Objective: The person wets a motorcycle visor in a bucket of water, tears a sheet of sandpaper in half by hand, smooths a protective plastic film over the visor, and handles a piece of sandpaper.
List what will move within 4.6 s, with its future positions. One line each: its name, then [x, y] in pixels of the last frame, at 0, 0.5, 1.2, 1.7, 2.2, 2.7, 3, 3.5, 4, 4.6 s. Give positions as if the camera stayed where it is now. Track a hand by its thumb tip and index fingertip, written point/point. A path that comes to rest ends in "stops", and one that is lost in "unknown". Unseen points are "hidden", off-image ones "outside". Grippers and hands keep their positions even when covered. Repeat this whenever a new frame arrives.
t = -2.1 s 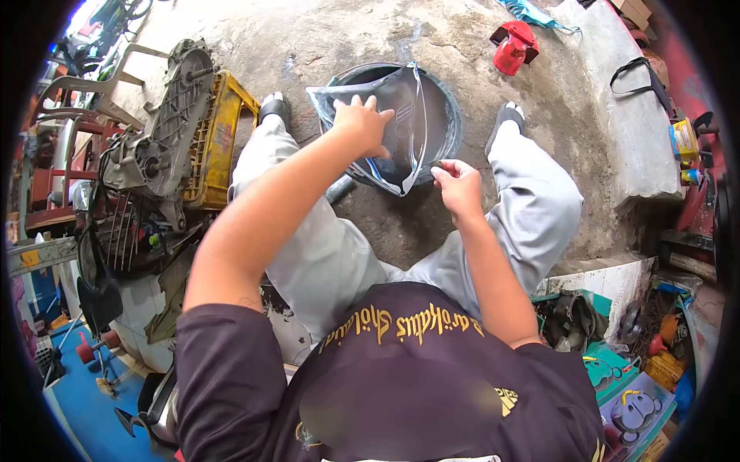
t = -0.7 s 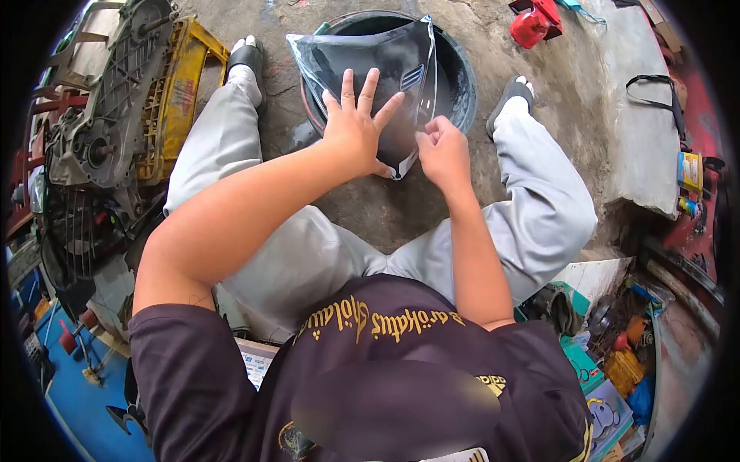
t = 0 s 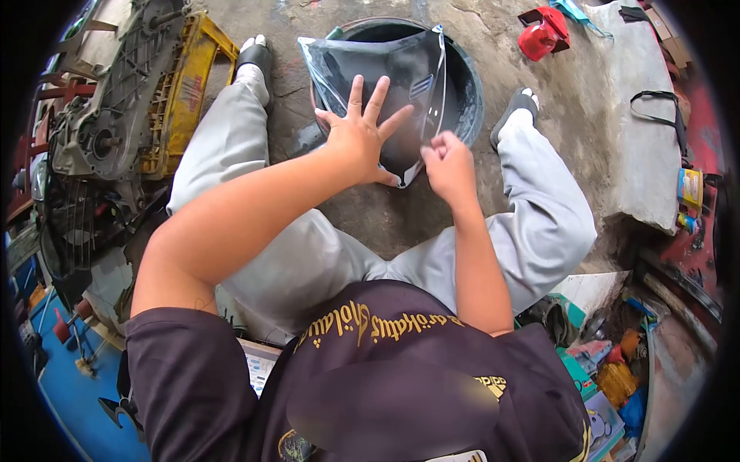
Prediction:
right hand: [426, 146]/[432, 148] [426, 143]/[433, 144] [427, 144]/[432, 148] [424, 162]/[430, 165] [424, 147]/[430, 152] [424, 150]/[431, 152] [432, 104]/[440, 107] [432, 102]/[441, 102] [423, 135]/[433, 135] [438, 62]/[447, 62]

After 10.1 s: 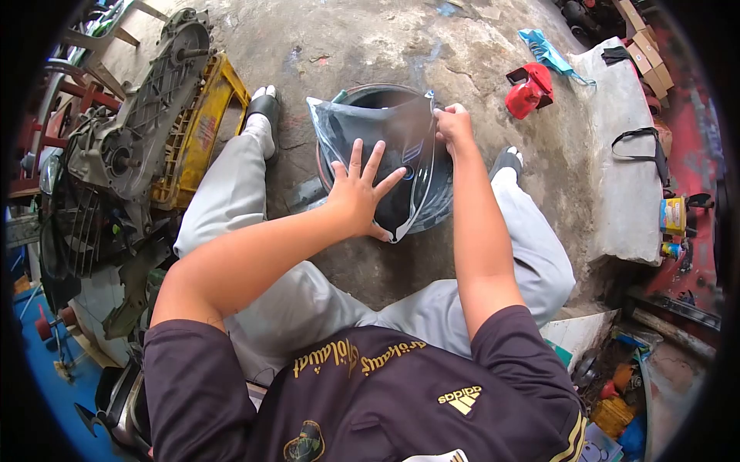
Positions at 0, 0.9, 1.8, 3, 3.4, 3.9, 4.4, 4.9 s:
large sandpaper sheet: [308, 193] [308, 193] [308, 193] [308, 193] [302, 194] [288, 173] [334, 133] [470, 117]
small sandpaper piece: hidden hidden [413, 156] [376, 158] [376, 158] [376, 158] hidden hidden
left hand: [383, 238]/[401, 170] [343, 203]/[380, 171] [335, 181]/[352, 141] [303, 215]/[299, 203] [312, 213]/[307, 184] [301, 186]/[296, 179] [340, 153]/[312, 83] [444, 126]/[448, 44]
right hand: [432, 109]/[439, 111] [424, 151]/[432, 152] [405, 163]/[411, 150] [351, 188]/[373, 166] [334, 208]/[352, 182] [353, 192]/[379, 165] [376, 131]/[386, 110] [484, 114]/[474, 110]

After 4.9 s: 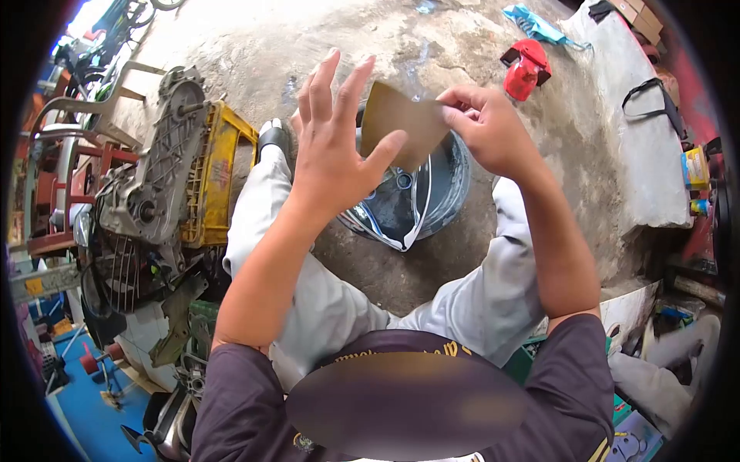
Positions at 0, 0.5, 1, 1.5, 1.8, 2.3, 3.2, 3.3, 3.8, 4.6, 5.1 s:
large sandpaper sheet: [402, 127] [419, 162] [399, 177] [396, 188] [404, 190] [417, 204] [410, 177] [413, 174] [404, 196] [407, 192] [409, 186]
left hand: [399, 137]/[374, 60] [410, 137]/[407, 126] [390, 143]/[390, 133] [398, 150]/[394, 149] [399, 146]/[397, 146] [405, 146]/[404, 151] [394, 139]/[388, 142] [400, 143]/[391, 145] [405, 161]/[395, 162] [400, 158]/[396, 156] [398, 158]/[391, 154]
right hand: [443, 113]/[436, 111] [446, 143]/[445, 140] [422, 143]/[419, 140] [419, 148]/[416, 148] [423, 147]/[419, 147] [426, 145]/[424, 154] [424, 157]/[419, 114] [428, 148]/[425, 107] [424, 160]/[421, 160] [417, 150]/[410, 144] [417, 152]/[411, 143]

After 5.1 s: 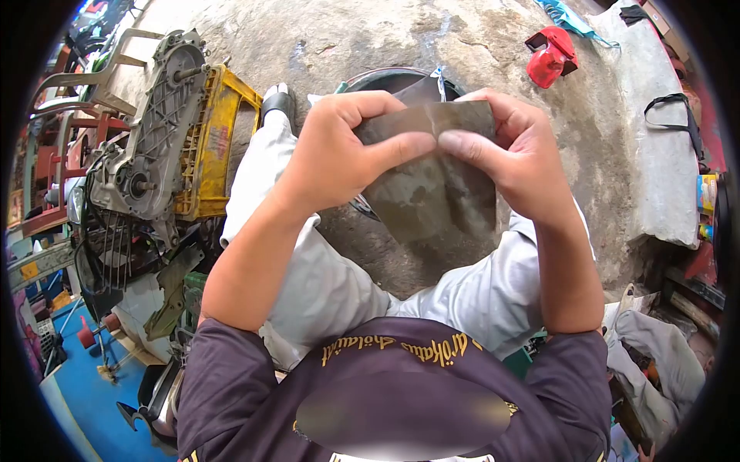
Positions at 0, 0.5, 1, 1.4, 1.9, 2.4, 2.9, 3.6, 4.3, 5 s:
large sandpaper sheet: [431, 177] [427, 129] [433, 123] [427, 130] [423, 130] [425, 129] [430, 131] [437, 134] [431, 130] [437, 133]
left hand: [423, 143]/[414, 137] [415, 104]/[420, 96] [432, 115]/[434, 104] [427, 119]/[425, 108] [425, 126]/[423, 111] [432, 125]/[434, 108] [433, 125]/[433, 107] [441, 122]/[442, 102] [432, 120]/[423, 98] [434, 132]/[429, 107]
right hand: [448, 139]/[440, 126] [458, 110]/[457, 93] [458, 121]/[444, 105] [454, 128]/[440, 115] [450, 127]/[433, 113] [455, 123]/[442, 108] [459, 129]/[442, 108] [464, 120]/[454, 102] [464, 133]/[449, 106] [459, 140]/[450, 142]

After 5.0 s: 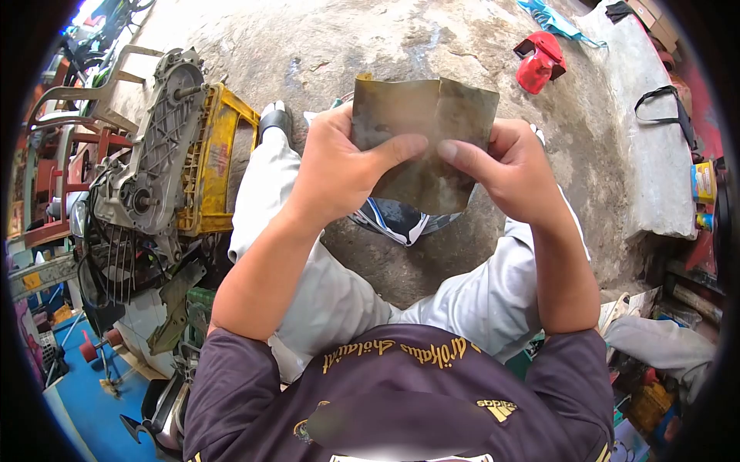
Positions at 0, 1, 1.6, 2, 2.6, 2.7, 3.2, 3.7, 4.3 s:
large sandpaper sheet: [424, 144] [422, 146] [419, 154] [419, 153] [424, 162] [427, 158] [419, 146] [425, 141] [416, 137]
left hand: [421, 144]/[416, 121] [421, 138]/[428, 124] [418, 151]/[423, 141] [419, 150]/[426, 138] [424, 157]/[428, 142] [422, 156]/[427, 142] [421, 156]/[423, 136] [428, 148]/[427, 130] [418, 163]/[415, 138]
right hand: [444, 150]/[437, 153] [444, 144]/[429, 145] [435, 154]/[423, 155] [438, 156]/[420, 146] [442, 163]/[428, 159] [444, 157]/[430, 158] [436, 164]/[427, 162] [446, 149]/[433, 151] [439, 155]/[429, 148]

